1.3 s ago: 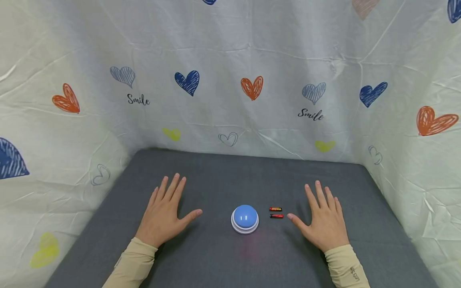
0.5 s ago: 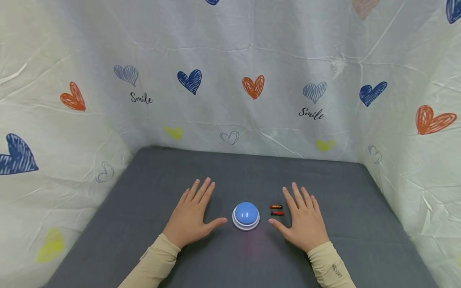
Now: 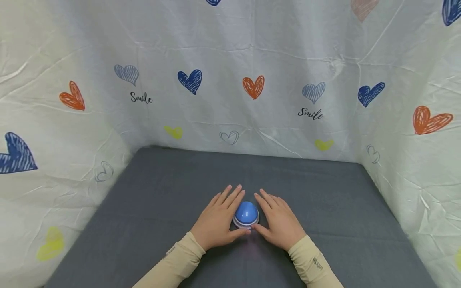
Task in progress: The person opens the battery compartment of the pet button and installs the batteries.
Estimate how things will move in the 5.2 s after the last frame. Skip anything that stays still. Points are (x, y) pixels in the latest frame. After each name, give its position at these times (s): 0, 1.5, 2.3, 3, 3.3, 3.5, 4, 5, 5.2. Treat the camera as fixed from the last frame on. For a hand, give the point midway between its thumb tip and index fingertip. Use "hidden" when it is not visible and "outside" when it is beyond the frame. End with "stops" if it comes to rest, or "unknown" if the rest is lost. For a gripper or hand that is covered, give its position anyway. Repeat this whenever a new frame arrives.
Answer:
right hand: (239, 207) (234, 212) (233, 207) (239, 203) (238, 205) (238, 206) (235, 212) (235, 217) (235, 217)

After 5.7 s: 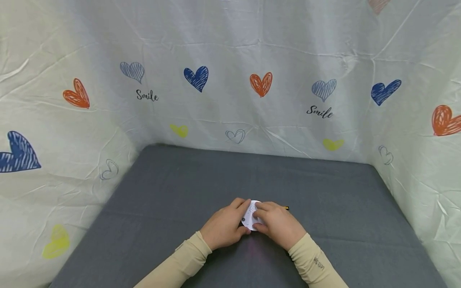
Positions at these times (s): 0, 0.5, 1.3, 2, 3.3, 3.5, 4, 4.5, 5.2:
red and black battery: (285, 207) (285, 207) (285, 207) (285, 207) (285, 207) (285, 207) (282, 208) (274, 206) (254, 216)
white battery cover: (252, 220) (250, 218) (251, 219) (250, 216) (306, 220) stops
right hand: (240, 219) (242, 220) (241, 219) (240, 214) (293, 217) (284, 209) (267, 207) (259, 206) (242, 215)

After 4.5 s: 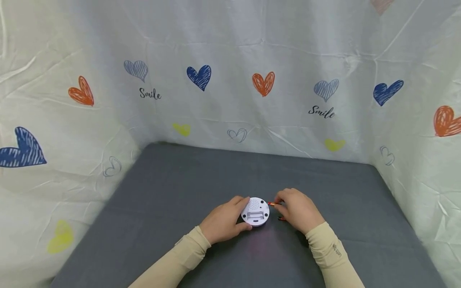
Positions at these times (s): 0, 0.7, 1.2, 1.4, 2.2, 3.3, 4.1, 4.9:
red and black battery: (274, 204) (255, 214) (257, 214) (257, 214) (254, 217) (255, 217) (255, 214) (252, 213)
red and black battery: (282, 218) hidden hidden hidden hidden hidden (282, 217) (253, 215)
right hand: (260, 204) (243, 213) (247, 209) (248, 210) (248, 212) (247, 212) (267, 213) (242, 208)

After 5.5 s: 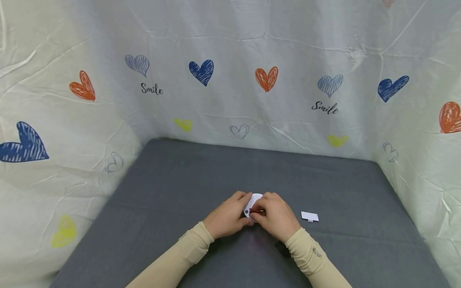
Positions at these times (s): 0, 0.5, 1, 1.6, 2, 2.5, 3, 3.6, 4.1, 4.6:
white battery cover: (310, 217) (310, 217) (310, 217) (309, 216) (309, 216) (309, 215) (304, 213) (265, 209) (253, 209) (254, 208)
right hand: (238, 211) (241, 209) (242, 209) (272, 207) (288, 216) (293, 218) (289, 216) (253, 214) (241, 213) (243, 212)

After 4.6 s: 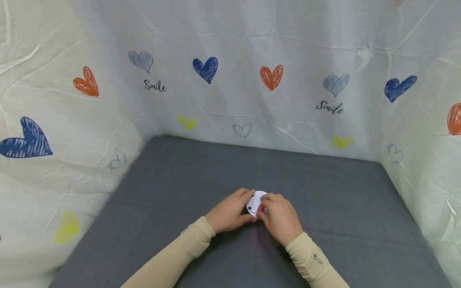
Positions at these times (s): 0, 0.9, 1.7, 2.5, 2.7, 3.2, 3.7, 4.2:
blue and white pet button: (258, 205) (259, 205) (260, 204) (261, 204) (262, 202) (261, 195) (261, 200) (261, 206)
right hand: (245, 211) (249, 207) (250, 198) (253, 194) (254, 192) (254, 193) (251, 197) (249, 202)

